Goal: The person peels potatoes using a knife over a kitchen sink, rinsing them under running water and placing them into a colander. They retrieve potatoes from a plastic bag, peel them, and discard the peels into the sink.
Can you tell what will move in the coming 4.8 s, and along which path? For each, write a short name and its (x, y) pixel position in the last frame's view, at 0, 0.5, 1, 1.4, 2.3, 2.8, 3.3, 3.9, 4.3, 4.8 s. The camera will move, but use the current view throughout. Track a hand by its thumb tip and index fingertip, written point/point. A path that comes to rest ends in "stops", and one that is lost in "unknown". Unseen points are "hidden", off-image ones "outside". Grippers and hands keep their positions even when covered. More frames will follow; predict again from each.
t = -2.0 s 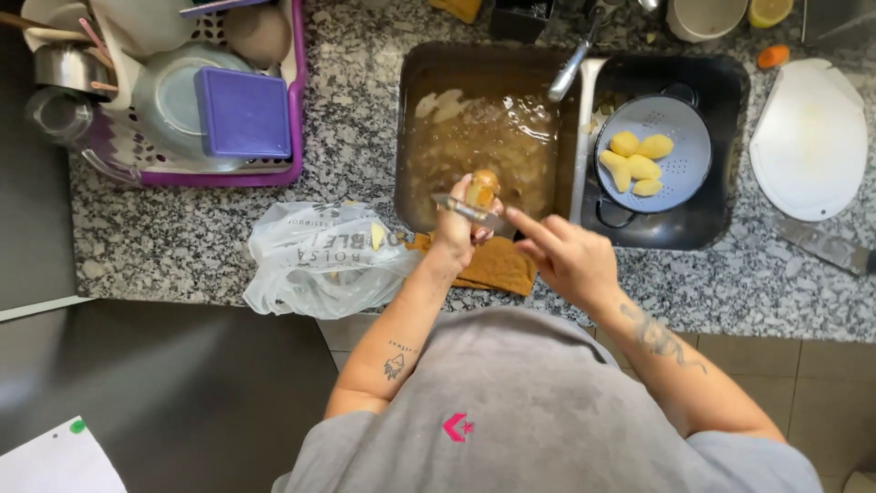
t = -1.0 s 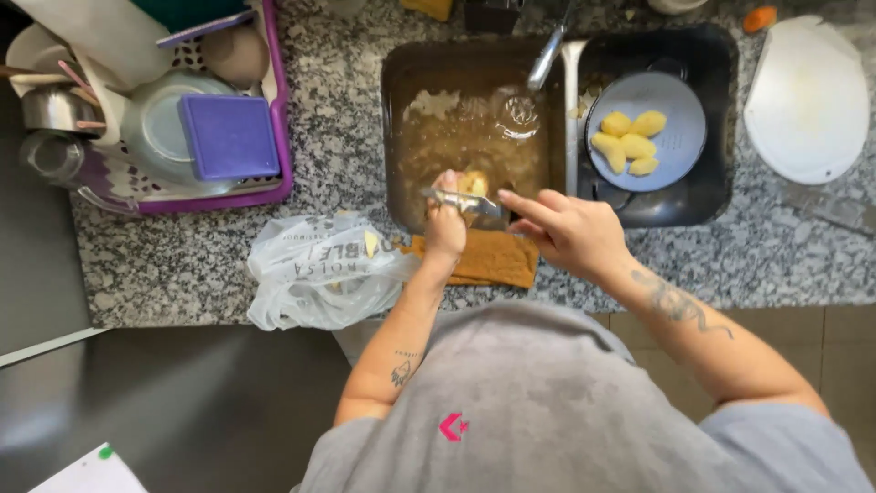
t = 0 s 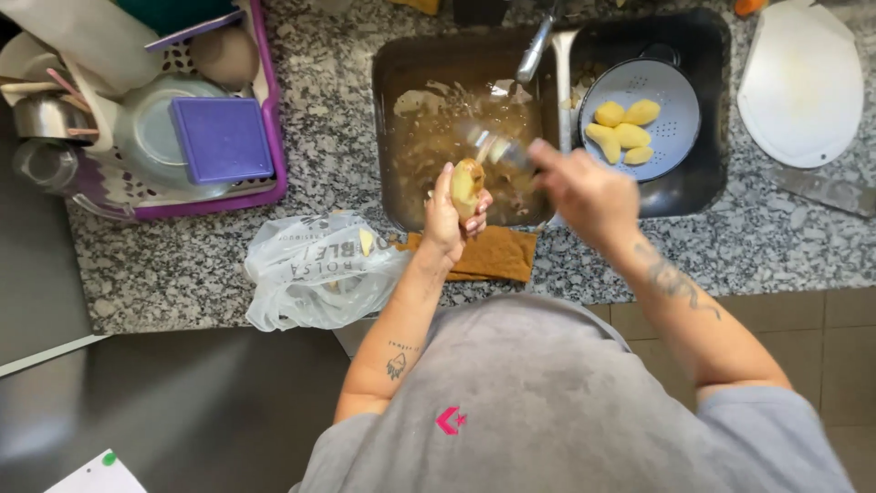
black-handled peeling knife: (512, 155) (505, 150) (496, 162) (477, 204) (510, 137) (509, 141) (490, 201) (499, 163) (501, 176) (505, 157)
left hand: (444, 162)/(482, 180) (453, 168)/(486, 185) (451, 160)/(484, 174) (434, 161)/(480, 179) (441, 159)/(475, 187) (458, 159)/(488, 169) (443, 156)/(486, 188) (447, 156)/(488, 177) (444, 164)/(480, 187) (461, 170)/(479, 164)
right hand: (539, 175)/(524, 148) (540, 174)/(526, 148) (525, 192)/(521, 163) (509, 226)/(502, 198) (536, 162)/(527, 137) (530, 170)/(526, 142) (521, 220)/(513, 190) (546, 182)/(525, 159) (532, 197)/(517, 169) (525, 183)/(519, 159)

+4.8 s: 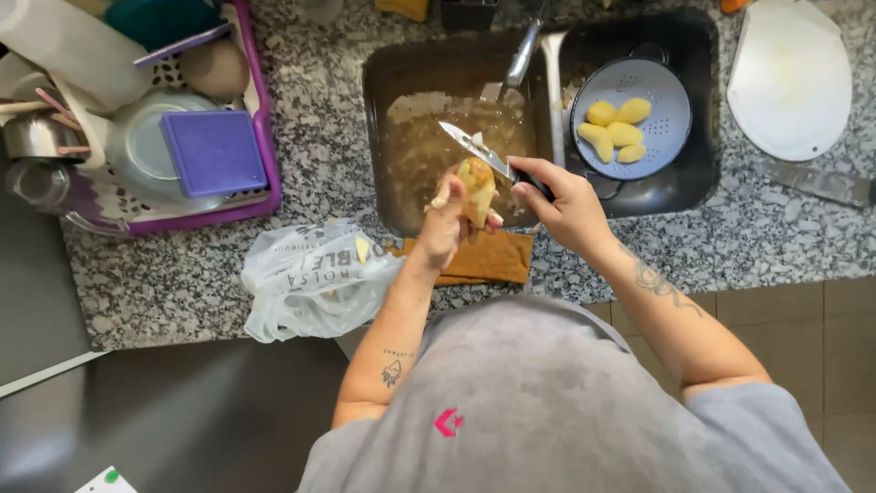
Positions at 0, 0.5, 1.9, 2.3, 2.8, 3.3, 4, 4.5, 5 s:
black-handled peeling knife: (495, 162) (494, 169) (508, 141) (495, 168) (493, 170) (507, 153) (478, 205) (492, 179) (475, 172)
large potato: (476, 190) (464, 186) (460, 184) (459, 181) (460, 184) (463, 185) (460, 184) (460, 189) (472, 201)
left hand: (453, 176)/(471, 168) (483, 208)/(468, 176) (474, 209)/(460, 185) (477, 204)/(463, 182) (480, 209)/(468, 183) (479, 212)/(464, 187) (481, 207)/(466, 207) (489, 217)/(473, 190) (500, 225)/(490, 192)
right hand: (517, 187)/(510, 163) (524, 196)/(518, 165) (548, 169)/(537, 146) (525, 185)/(525, 179) (529, 189)/(516, 171) (540, 175)/(524, 146) (518, 214)/(502, 194) (538, 194)/(524, 199) (498, 194)/(490, 166)

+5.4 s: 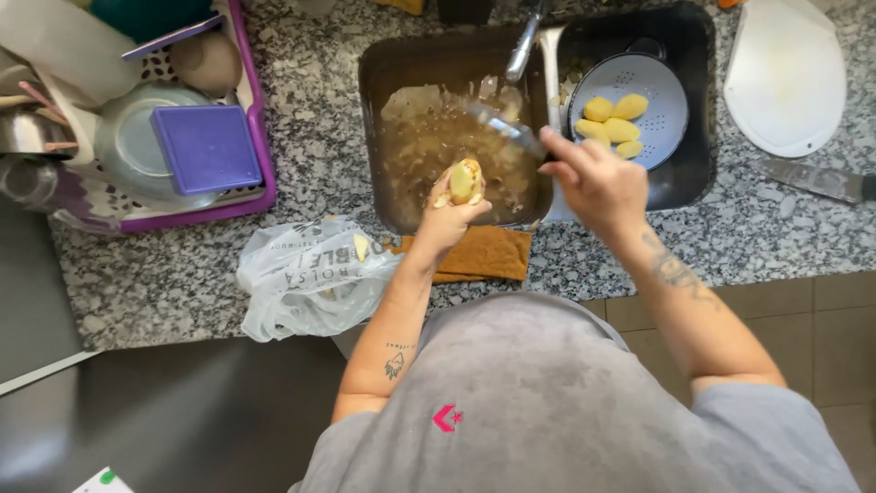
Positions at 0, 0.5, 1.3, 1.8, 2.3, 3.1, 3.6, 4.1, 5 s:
black-handled peeling knife: (517, 134) (513, 127) (484, 179) (497, 140) (471, 152) (486, 176) (546, 183) (593, 110) hidden
large potato: (465, 182) (460, 184) (459, 199) (470, 191) (473, 185) (461, 187) (469, 149) (467, 155) (463, 164)
left hand: (495, 209)/(481, 175) (496, 212)/(484, 192) (483, 217)/(473, 202) (500, 217)/(463, 158) (499, 202)/(484, 165) (486, 200)/(466, 178) (494, 147)/(473, 144) (451, 119)/(446, 118) (440, 147)/(431, 152)
right hand: (545, 166)/(541, 136) (547, 153)/(538, 125) (515, 200)/(502, 172) (515, 169)/(503, 137) (482, 193)/(484, 173) (523, 199)/(509, 174) (564, 203)/(558, 178) (614, 135)/(611, 115) (505, 160)/(497, 119)

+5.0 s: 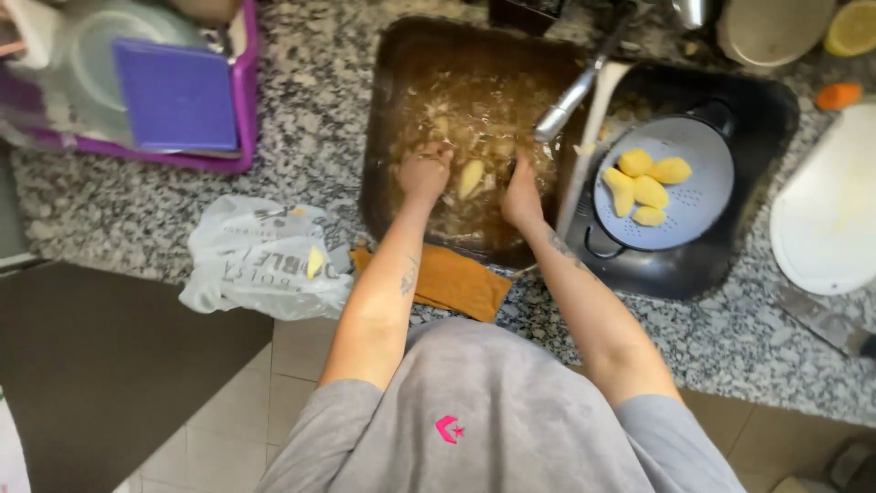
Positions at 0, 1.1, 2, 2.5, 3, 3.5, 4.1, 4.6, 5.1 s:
black-handled peeling knife: hidden hidden (513, 172) (524, 210) (579, 237) (528, 281) (552, 251) (476, 278) (538, 238)
large potato: (469, 178) hidden (477, 181) (483, 212) (528, 233) (478, 258) (457, 263) (470, 242) (462, 229)
left hand: (450, 153)/(440, 152) (465, 184)/(469, 171) (461, 157)/(470, 159) (424, 217)/(449, 184) (532, 208)/(525, 207) (495, 309)/(495, 231) (474, 314)/(467, 261) (490, 280)/(476, 251) (440, 219)/(482, 219)
right hand: (510, 199)/(517, 150) (538, 191)/(535, 166) (488, 198)/(500, 198) (505, 210)/(507, 221) (558, 243)/(556, 250) (538, 306)/(545, 286) (568, 290)/(577, 267) (509, 303)/(499, 286) (549, 271)/(549, 250)

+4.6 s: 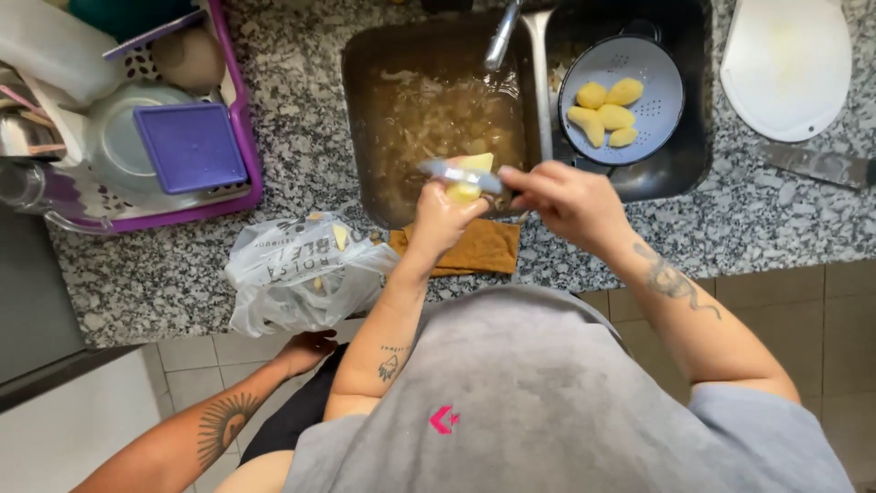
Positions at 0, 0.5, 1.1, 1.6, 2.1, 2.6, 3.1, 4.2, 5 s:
black-handled peeling knife: (482, 181) (524, 137) (637, 121) (530, 129) (509, 178) (459, 172) (411, 180) (511, 159) (501, 146)
large potato: (469, 177) (458, 163) (614, 133) (618, 119) stops
white printed plastic bag: (304, 273) (304, 273) (304, 273) (304, 273) (304, 273) (305, 259) (290, 259) (294, 287) (294, 287)
left hand: (497, 195)/(476, 177) (435, 147)/(471, 144) (514, 180)/(506, 161) (429, 175)/(417, 163) (449, 193)/(442, 179) (289, 253)/(269, 209) (289, 257)/(262, 233) (458, 137)/(438, 122) (459, 152)/(434, 132)
right hand: (518, 196)/(503, 178) (543, 161)/(537, 146) (600, 120)/(623, 119) (530, 158)/(545, 141) (522, 210)/(530, 197) (455, 202)/(448, 190) (422, 223)/(438, 207) (516, 192)/(524, 185) (519, 167)/(519, 151)

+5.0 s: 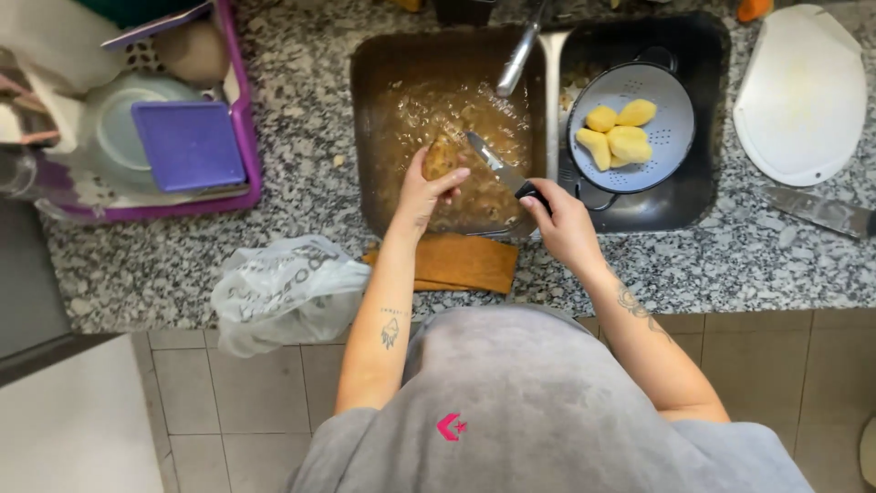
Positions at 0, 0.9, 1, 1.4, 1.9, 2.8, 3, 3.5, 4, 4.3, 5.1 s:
black-handled peeling knife: (508, 175) (474, 196) (524, 138) (479, 193) (467, 218) (495, 162) (490, 174) (514, 157) (508, 153) (502, 160) (454, 219)
small brown potato: (438, 160) (448, 197) (448, 190) (440, 197) (448, 190) (439, 187) (440, 188) (447, 194) (444, 199) (445, 201) (452, 195)
left hand: (465, 175)/(441, 150) (482, 221)/(455, 183) (475, 214)/(451, 184) (472, 210)/(447, 173) (462, 213)/(448, 188) (464, 215)/(443, 187) (462, 199)/(442, 174) (467, 222)/(457, 193) (463, 225)/(453, 198) (457, 224)/(449, 199) (479, 221)/(454, 194)
right hand: (525, 199)/(526, 182) (503, 211)/(497, 192) (537, 163)/(544, 139) (501, 214)/(499, 183) (497, 233)/(491, 208) (518, 181)/(517, 158) (512, 195)/(515, 171) (530, 177)/(534, 150) (525, 174)/(528, 152) (526, 181)/(526, 160) (489, 239)/(484, 212)

